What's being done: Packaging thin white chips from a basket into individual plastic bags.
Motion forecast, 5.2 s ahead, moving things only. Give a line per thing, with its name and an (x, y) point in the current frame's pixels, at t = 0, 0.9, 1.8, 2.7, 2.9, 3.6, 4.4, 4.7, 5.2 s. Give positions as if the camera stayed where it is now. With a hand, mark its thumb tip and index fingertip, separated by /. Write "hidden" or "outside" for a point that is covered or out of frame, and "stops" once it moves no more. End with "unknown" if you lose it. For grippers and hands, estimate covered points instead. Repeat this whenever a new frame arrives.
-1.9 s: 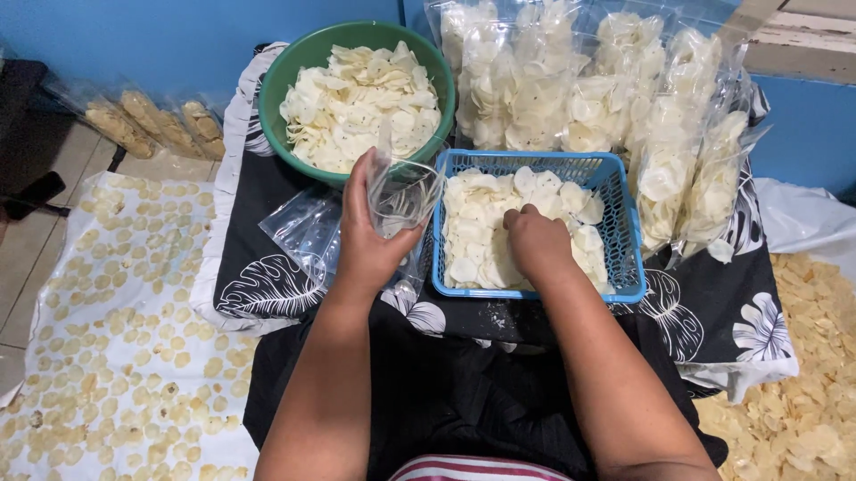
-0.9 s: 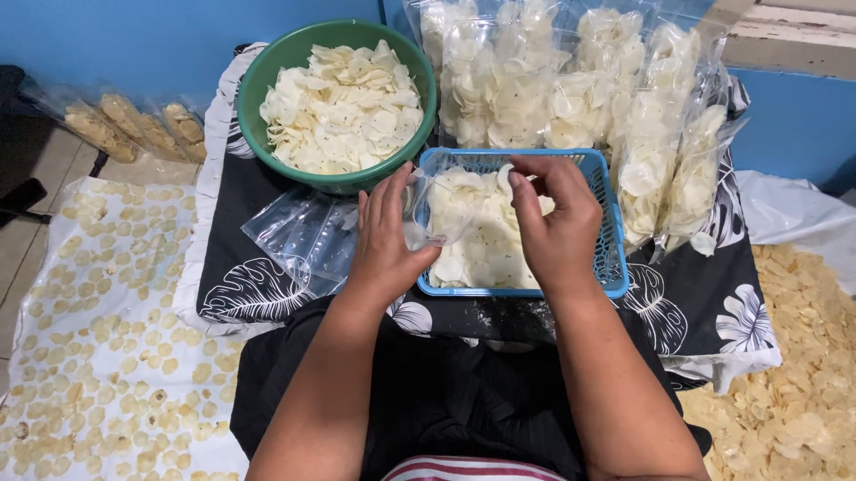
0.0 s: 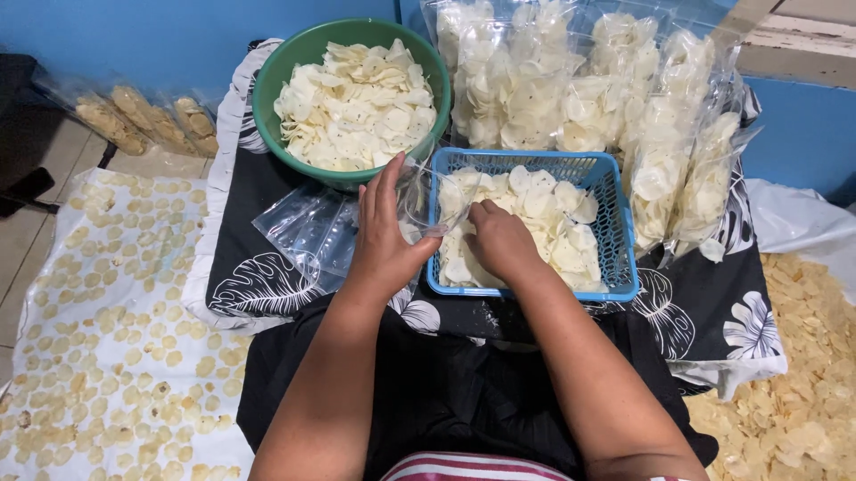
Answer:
clear plastic zip bag: (429, 203) (436, 204) (452, 204) (355, 240) (370, 247) (376, 212) (395, 197) stops
left hand: (438, 229)/(402, 155) (443, 233)/(409, 159) (448, 242)/(418, 162) (322, 248)/(344, 146) (350, 244)/(364, 154) (389, 199)/(337, 142) (417, 210)/(367, 148) stops
right hand: (471, 239)/(474, 222) (513, 227)/(509, 225) (544, 176)/(551, 173) (501, 196)/(499, 177) (444, 244)/(431, 219) (496, 275)/(499, 253) (513, 224)/(516, 219) (516, 217)/(520, 215) (516, 215)/(520, 214)

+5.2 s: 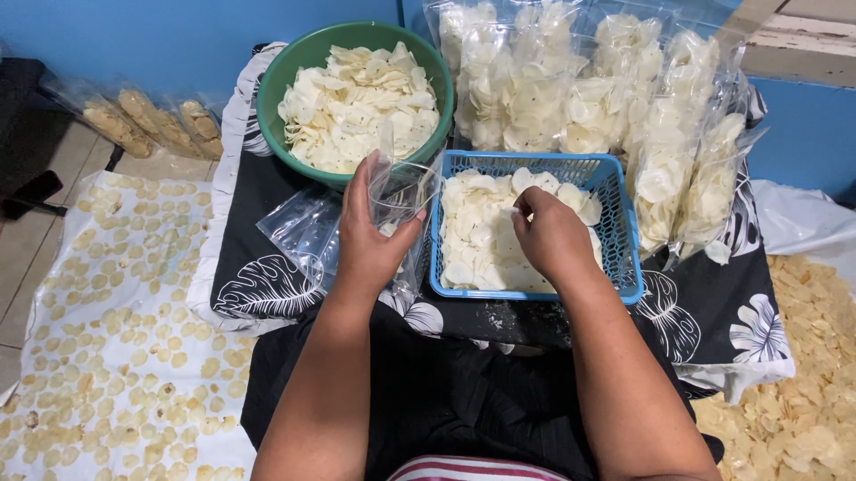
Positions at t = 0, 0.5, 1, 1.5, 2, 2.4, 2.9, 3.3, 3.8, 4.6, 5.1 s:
clear plastic zip bag: (403, 198) (408, 202) (452, 212) (431, 206) (431, 208) (457, 212) (411, 204) (414, 203) (457, 214) (379, 250) (443, 171)
left hand: (423, 216)/(373, 153) (429, 226)/(382, 156) (459, 251)/(424, 165) (455, 241)/(407, 164) (450, 245)/(410, 166) (463, 255)/(428, 171) (442, 231)/(389, 155) (444, 234)/(396, 158) (459, 251)/(429, 173) (362, 268)/(381, 157) (399, 197)/(417, 165)
right hand: (518, 217)/(522, 216) (519, 201)/(523, 201) (506, 197)/(512, 182) (530, 233)/(526, 221) (526, 215)/(529, 213) (521, 185)/(516, 174) (521, 241)/(512, 227) (529, 223)/(519, 223) (533, 182)/(521, 169) (456, 246)/(441, 205) (494, 201)/(489, 201)

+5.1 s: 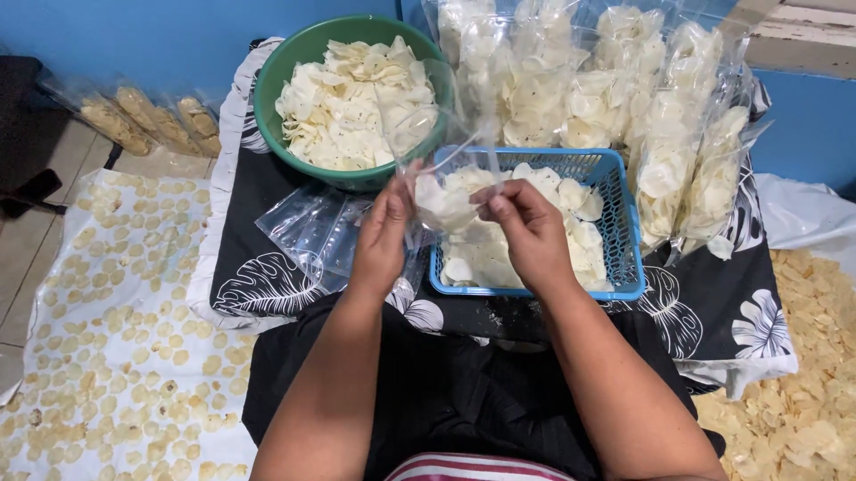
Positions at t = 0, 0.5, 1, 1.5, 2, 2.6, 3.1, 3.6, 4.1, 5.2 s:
clear plastic zip bag: (443, 167) (473, 177) (487, 195) (464, 181) (449, 172) (444, 223) (436, 227) (374, 194) (414, 204) (399, 220)
left hand: (397, 194)/(416, 161) (420, 212)/(434, 214) (437, 225)/(452, 210) (412, 208)/(425, 190) (403, 203)/(419, 186) (446, 271)/(440, 168) (460, 245)/(447, 193) (387, 194)/(362, 163) (442, 235)/(408, 168) (313, 229)/(398, 151)
right hand: (495, 197)/(489, 197) (502, 193)/(496, 195) (504, 189)/(497, 188) (546, 168)/(542, 153) (536, 173)/(523, 143) (486, 213)/(482, 224) (491, 203)/(485, 192) (490, 232)/(475, 227) (542, 164)/(555, 128) (474, 218)/(463, 229)

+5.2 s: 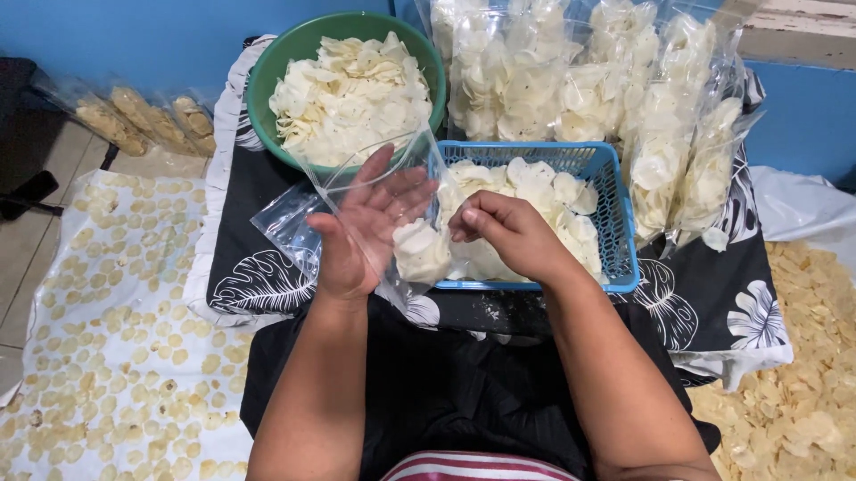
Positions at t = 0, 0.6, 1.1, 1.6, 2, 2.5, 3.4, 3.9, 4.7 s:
clear plastic zip bag: (391, 214) (470, 139) (467, 151) (436, 175) (431, 240) (375, 217) (431, 199) (444, 201) (413, 194)
left hand: (304, 223)/(389, 145) (399, 203)/(412, 162) (395, 196)/(413, 165) (401, 200)/(423, 173) (419, 312)/(436, 167) (369, 237)/(347, 134) (452, 235)/(406, 159) (458, 241)/(417, 165) (446, 222)/(389, 153)
right hand: (467, 212)/(456, 223) (504, 177)/(494, 172) (504, 177)/(497, 180) (479, 193)/(471, 196) (469, 214)/(456, 226) (484, 211)/(475, 205) (528, 178)/(529, 176) (534, 167)/(532, 158) (492, 240)/(485, 221)

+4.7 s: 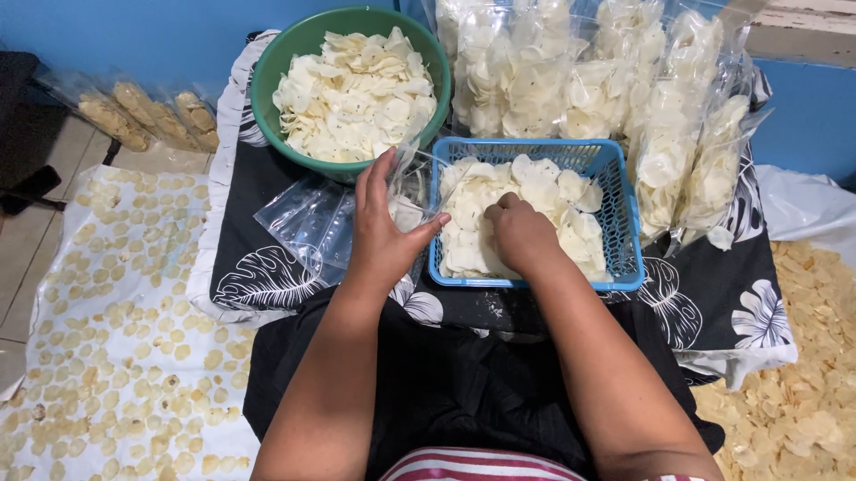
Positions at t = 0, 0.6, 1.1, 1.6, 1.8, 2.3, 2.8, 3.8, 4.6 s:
clear plastic zip bag: (419, 191) (417, 193) (425, 193) (454, 203) (446, 201) (420, 195) (418, 192) (439, 199) (443, 199)
left hand: (451, 219)/(395, 149) (448, 216)/(391, 149) (452, 224)/(399, 153) (465, 251)/(431, 170) (462, 239)/(421, 164) (449, 220)/(396, 152) (450, 220)/(395, 151) (459, 239)/(414, 161) (460, 236)/(418, 164)
right hand: (496, 237)/(489, 219) (517, 186)/(515, 160) (523, 168)/(518, 167) (481, 189)/(489, 157) (523, 168)/(519, 150) (525, 248)/(541, 245) (525, 224)/(524, 219) (533, 174)/(529, 167) (511, 190)/(505, 181)

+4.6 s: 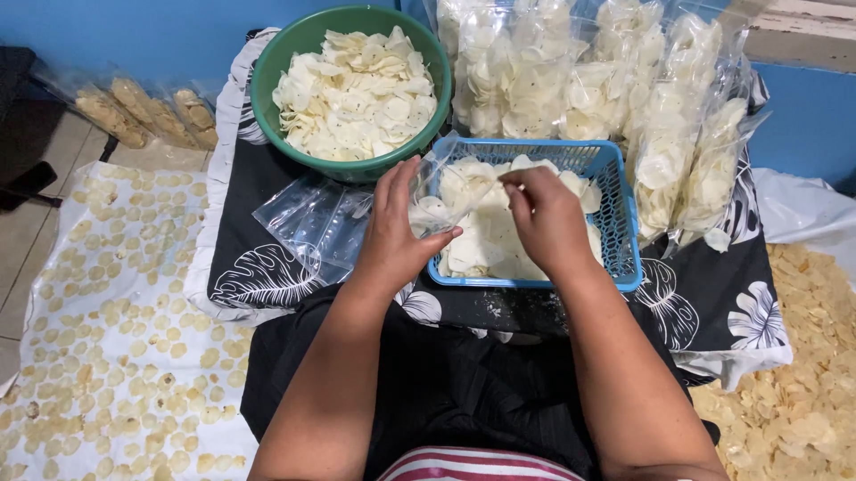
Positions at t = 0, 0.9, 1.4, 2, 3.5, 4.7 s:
right hand: (511, 189)/(505, 180) (494, 246)/(479, 238) (542, 164)/(546, 152) (547, 168)/(529, 156) (506, 218)/(503, 215) (525, 169)/(522, 163)

